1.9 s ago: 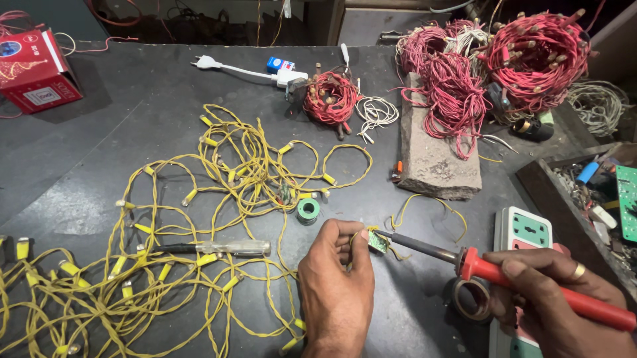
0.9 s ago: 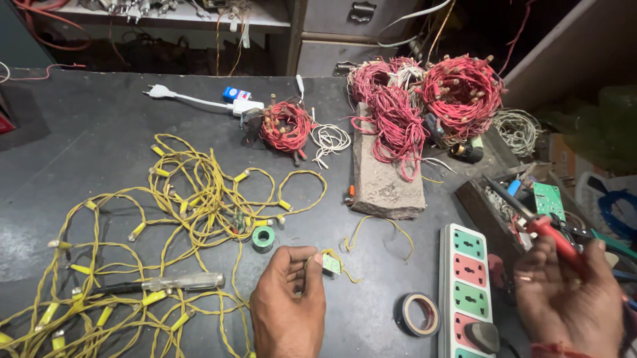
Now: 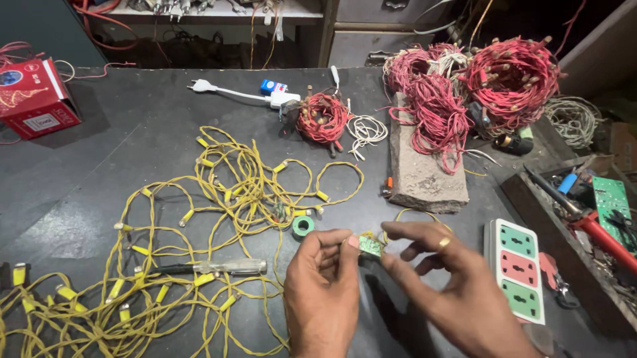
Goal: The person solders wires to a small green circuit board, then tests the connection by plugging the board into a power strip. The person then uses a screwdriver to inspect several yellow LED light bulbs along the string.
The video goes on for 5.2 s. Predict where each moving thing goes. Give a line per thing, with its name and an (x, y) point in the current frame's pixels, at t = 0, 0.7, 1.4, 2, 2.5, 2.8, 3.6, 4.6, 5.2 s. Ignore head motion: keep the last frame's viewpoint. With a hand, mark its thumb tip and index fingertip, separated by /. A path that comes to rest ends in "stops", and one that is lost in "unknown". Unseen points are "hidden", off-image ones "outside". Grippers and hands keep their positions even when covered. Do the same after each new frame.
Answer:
small green circuit board: (369, 246) (385, 251) (379, 247) (374, 250) (371, 245) (366, 243) hidden (357, 238) (357, 238)
short yellow wire: (418, 210) (418, 210) (418, 210) (418, 210) (399, 239) (400, 242) (394, 272) (385, 263) (354, 295)
left hand: (354, 241)/(348, 235) (366, 242)/(367, 237) (373, 251)/(370, 251) (368, 253)/(365, 257) (362, 248)/(363, 252) (359, 251)/(356, 247) (383, 246)/(376, 229) (386, 269)/(384, 256) (353, 252)/(346, 247)
right hand: (392, 266)/(392, 229) (398, 267)/(396, 245) (452, 234)/(459, 232) (451, 240)/(446, 212) (403, 241)/(407, 230) (409, 245)/(414, 238) (403, 265)/(399, 250) (397, 258)/(393, 258) (397, 236)/(391, 226)

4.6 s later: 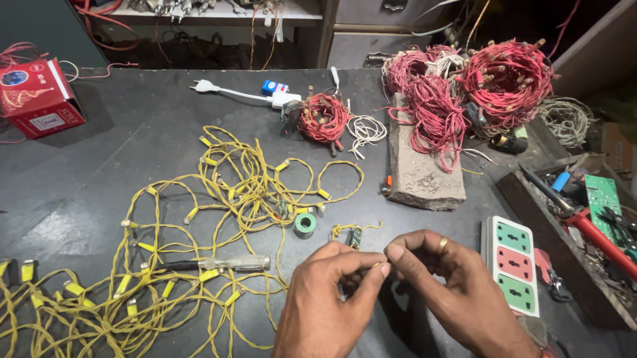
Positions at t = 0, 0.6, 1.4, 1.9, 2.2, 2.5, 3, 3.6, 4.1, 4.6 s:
small green circuit board: (355, 238) (355, 238) (362, 234) stops
short yellow wire: (384, 263) (354, 294) (349, 284) (346, 244) (349, 246) (350, 247) (350, 245) (341, 256) stops
left hand: (384, 268)/(383, 256) (352, 252)/(345, 247) (352, 251)/(348, 248) (357, 246)/(358, 244) (360, 247)/(361, 247) (362, 249)/(361, 248) (362, 247)/(361, 241) (363, 242)/(355, 242) (364, 246)/(360, 248) (361, 245)/(354, 247)
right hand: (396, 258)/(391, 258) (395, 236)/(389, 226) (383, 230)/(380, 231) (384, 228)/(382, 224) (383, 227)/(382, 223) (382, 228)/(380, 224) (383, 228)/(381, 224) (379, 244)/(379, 224) (386, 238)/(381, 230) (390, 232)/(380, 231)

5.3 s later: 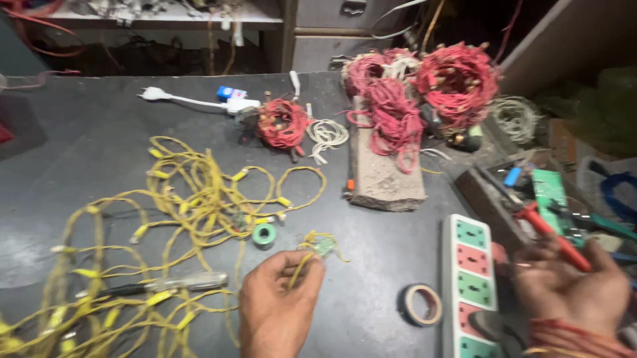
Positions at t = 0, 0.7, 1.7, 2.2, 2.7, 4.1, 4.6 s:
red-handled soldering iron: (535, 219) (472, 266) (428, 271) stops
right hand: (594, 243)/(561, 241) (515, 264)/(495, 258) (469, 268)/(453, 266) (465, 267)/(451, 266) (461, 267)/(450, 265) (468, 268)/(454, 268) (463, 266)/(451, 268)

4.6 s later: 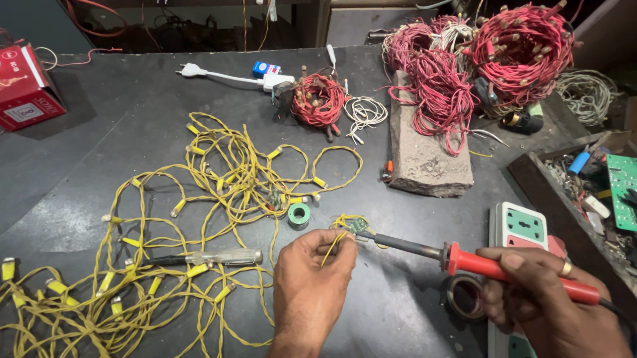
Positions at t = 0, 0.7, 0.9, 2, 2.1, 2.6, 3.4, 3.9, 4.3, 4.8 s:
red-handled soldering iron: (474, 263) (477, 258) (513, 235) (610, 202) stops
small green circuit board: (357, 225) (357, 225) (355, 223) (368, 217) (369, 215) (367, 197) (390, 226) (388, 229) (393, 241) (392, 237)
short yellow wire: (330, 250) (330, 250) (330, 250) (342, 251) (343, 249) (363, 274) (458, 220) (458, 231) (467, 215) (438, 201)
left hand: (353, 235)/(350, 244) (354, 235)/(348, 239) (354, 233)/(350, 238) (364, 239)/(366, 236) (365, 235)/(368, 235) (356, 223)/(370, 217) (367, 238)/(353, 235) (400, 258)/(379, 238) (389, 246)/(376, 245) (399, 261)/(394, 239)
right hand: (513, 261)/(497, 261) (525, 259)/(504, 257) (580, 247)/(536, 240) outside/(623, 220) outside/(636, 232) (386, 293)/(387, 266) (467, 235)/(462, 248) (460, 248)/(465, 232) (477, 237)/(492, 219) (462, 237)/(474, 220)

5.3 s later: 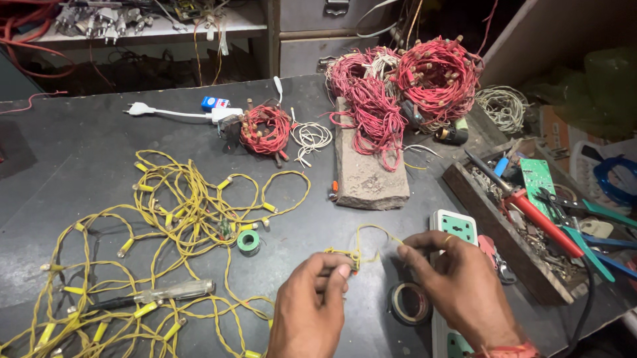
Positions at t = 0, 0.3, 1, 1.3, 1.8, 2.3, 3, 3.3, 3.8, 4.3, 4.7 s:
small green circuit board: (351, 265) (353, 267) (358, 259) (361, 262) (367, 262) (378, 276) (395, 295) stops
short yellow wire: (373, 227) (373, 230) (370, 216) (370, 217) (374, 213) (408, 221) (427, 223) (430, 234) (439, 243) (437, 243) (392, 235)
left hand: (343, 267)/(345, 259) (343, 265)/(346, 263) (352, 271)/(358, 268) (349, 267)/(355, 263) (382, 282)/(380, 275) (404, 231)/(399, 216) (425, 225)/(424, 216) (426, 230)/(432, 223) (441, 228)/(436, 230) (435, 236)/(442, 231) (393, 256)/(386, 224)
right hand: (402, 253)/(409, 251) (391, 259)/(398, 231) (376, 259)/(377, 239) (434, 258)/(441, 265) (415, 255)/(411, 253) (444, 258)/(445, 253) (470, 283)/(473, 281) (473, 287)/(476, 289) (473, 290)/(474, 290) (463, 285)/(464, 286) (455, 281)/(455, 283)

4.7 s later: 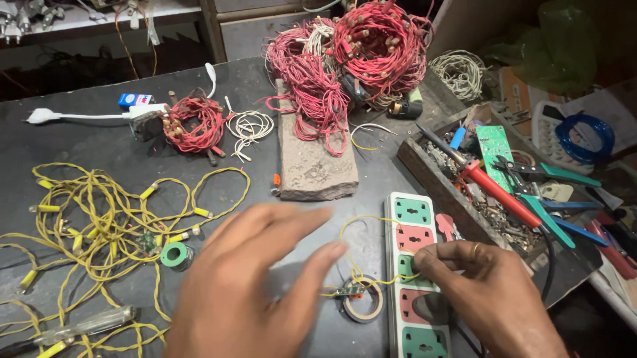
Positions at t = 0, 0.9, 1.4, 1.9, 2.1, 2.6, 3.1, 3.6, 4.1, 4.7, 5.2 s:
small green circuit board: (351, 290) (351, 290) (351, 290) (349, 286) (349, 286) (348, 291) (347, 289) (343, 290) (339, 286) (340, 286) (350, 281)
yellow LED light string: (95, 262) (95, 262) (81, 281) (80, 285) (79, 286) (78, 287) (76, 286) (75, 286) (75, 285) (111, 241) (93, 276)
left hand: (332, 252)/(324, 216) (229, 300)/(212, 272) (265, 306)/(257, 286) (310, 298)/(312, 272) (311, 295)/(317, 264) (313, 290)/(313, 275) (311, 284)/(311, 271) (307, 288)/(307, 280) (310, 292)/(310, 278) (309, 290)/(308, 276) (326, 283)/(324, 276)
right hand: (422, 262)/(424, 263) (426, 258)/(437, 260) (436, 248)/(450, 257) (417, 250)/(420, 242) (409, 256)/(409, 249) (388, 268)/(382, 256) (394, 286)/(392, 278) (391, 300)/(396, 295) (392, 295)/(397, 291) (490, 213)/(492, 211) (509, 194)/(494, 203)

